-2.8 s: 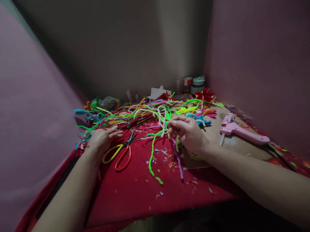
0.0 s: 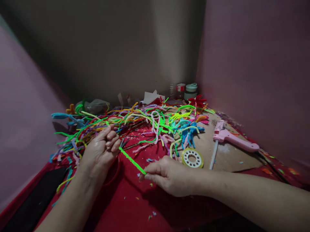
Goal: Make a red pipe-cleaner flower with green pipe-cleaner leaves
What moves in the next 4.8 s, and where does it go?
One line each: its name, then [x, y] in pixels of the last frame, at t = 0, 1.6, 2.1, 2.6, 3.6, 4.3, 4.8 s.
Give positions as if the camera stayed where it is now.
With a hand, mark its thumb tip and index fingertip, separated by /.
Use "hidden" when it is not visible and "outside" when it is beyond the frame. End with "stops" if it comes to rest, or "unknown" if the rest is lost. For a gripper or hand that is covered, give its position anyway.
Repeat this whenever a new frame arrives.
bright green pipe cleaner: [131, 160] [112, 130] [105, 121] hidden hidden hidden hidden
thin dark wire stem: [132, 146] [132, 146] [132, 146] [132, 146] [132, 146] [138, 158] [142, 163]
left hand: [112, 129]/[111, 128] [93, 127]/[90, 124] unknown
right hand: [146, 178]/[147, 188] [151, 184]/[156, 190] [151, 185]/[148, 186] [162, 132]/[158, 132] unknown

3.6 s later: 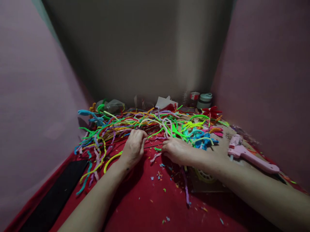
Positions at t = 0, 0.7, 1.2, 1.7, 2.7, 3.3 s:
thin dark wire stem: [153, 147] [155, 162] [155, 166] [156, 165] [157, 161] [157, 161]
tangled bunch of colourful pipe cleaners: [121, 124] [121, 124] [121, 124] [120, 129] [124, 121] [126, 118]
left hand: [143, 138]/[146, 141] [148, 138]/[145, 134] [80, 136]/[79, 136] unknown

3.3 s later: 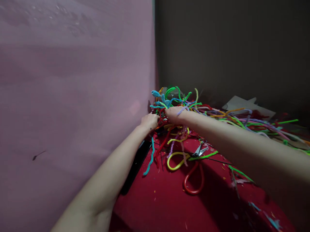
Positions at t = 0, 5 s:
left hand: [158, 123]/[158, 122] [146, 131]/[145, 131]
right hand: [168, 119]/[168, 117] [177, 115]/[168, 111]

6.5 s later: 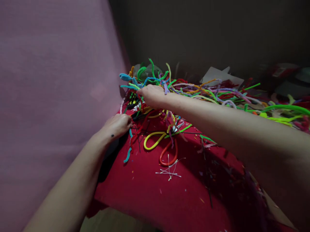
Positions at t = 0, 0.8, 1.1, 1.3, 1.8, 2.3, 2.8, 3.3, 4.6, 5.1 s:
tangled bunch of colourful pipe cleaners: [162, 88] [160, 86] [160, 85] [160, 85] [160, 90] [160, 99] stops
bunch of white flower stamens: [170, 171] [170, 171] [170, 171] [170, 171] [170, 171] [170, 171] [179, 167] [204, 156] [214, 150] [215, 150]
teal pipe cleaner: [130, 147] [172, 148] [136, 144] [159, 147] [151, 132] [144, 132] stops
left hand: [132, 125]/[130, 127] [169, 147]/[169, 152] [176, 156]/[177, 164] [149, 133]/[151, 133] [142, 134]/[142, 138] [160, 163]/[161, 170] [172, 176]/[169, 181] [210, 165]/[202, 168] [220, 140]/[212, 143] [222, 143]/[218, 144]
right hand: [148, 99]/[140, 96] [147, 99]/[140, 98] [147, 99]/[142, 99] [148, 99]/[141, 98] [142, 110]/[139, 108] [174, 137]/[173, 144] [199, 177]/[193, 181] [216, 170]/[211, 176] [220, 156]/[219, 169] [221, 156]/[221, 167]

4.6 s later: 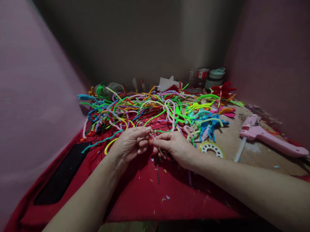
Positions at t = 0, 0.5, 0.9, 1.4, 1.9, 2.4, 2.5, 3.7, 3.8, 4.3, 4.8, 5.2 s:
bunch of white flower stamens: [155, 139] [155, 138] [159, 140] [158, 139] [160, 136] [157, 137] [157, 137] [156, 138] [156, 138] [155, 138] [155, 140] [156, 141]
left hand: [152, 129]/[150, 133] [153, 131]/[155, 133] [143, 125]/[143, 126] [157, 133]/[157, 140] [158, 134]/[159, 132] [156, 133]/[158, 135] [157, 133]/[158, 135] [155, 132]/[154, 134] [157, 133]/[156, 134] [155, 131]/[153, 134] [158, 135]/[155, 138] [159, 135]/[156, 140]
right hand: [151, 141]/[154, 151] [153, 140]/[155, 149] [153, 137]/[154, 144] [156, 136]/[156, 143] [156, 135]/[157, 139] [153, 140]/[154, 145] [153, 141]/[153, 146] [156, 135]/[157, 141] [156, 136]/[157, 142] [156, 137]/[157, 143] [156, 141]/[157, 149] [156, 143]/[157, 149]

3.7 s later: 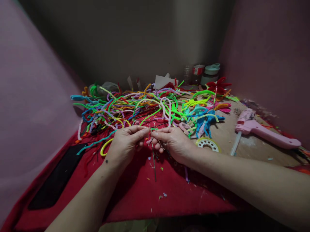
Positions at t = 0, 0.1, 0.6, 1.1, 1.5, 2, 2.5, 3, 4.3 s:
bunch of white flower stamens: [152, 137] [152, 137] [150, 137] [151, 138] [152, 139] [138, 129] [150, 137] stops
left hand: [150, 130]/[150, 133] [152, 131]/[152, 133] [150, 129]/[148, 132] [153, 133]/[151, 136] [154, 133]/[152, 138] [139, 125]/[137, 124] [151, 133]/[147, 139] [154, 133]/[151, 140] [155, 133]/[153, 138]
right hand: [151, 133]/[152, 139] [151, 134]/[152, 140] [151, 135]/[152, 141] [151, 139]/[152, 147] [152, 141]/[152, 148] [150, 137]/[151, 141] [154, 133]/[150, 129] [153, 135]/[149, 129] [153, 134]/[151, 127]

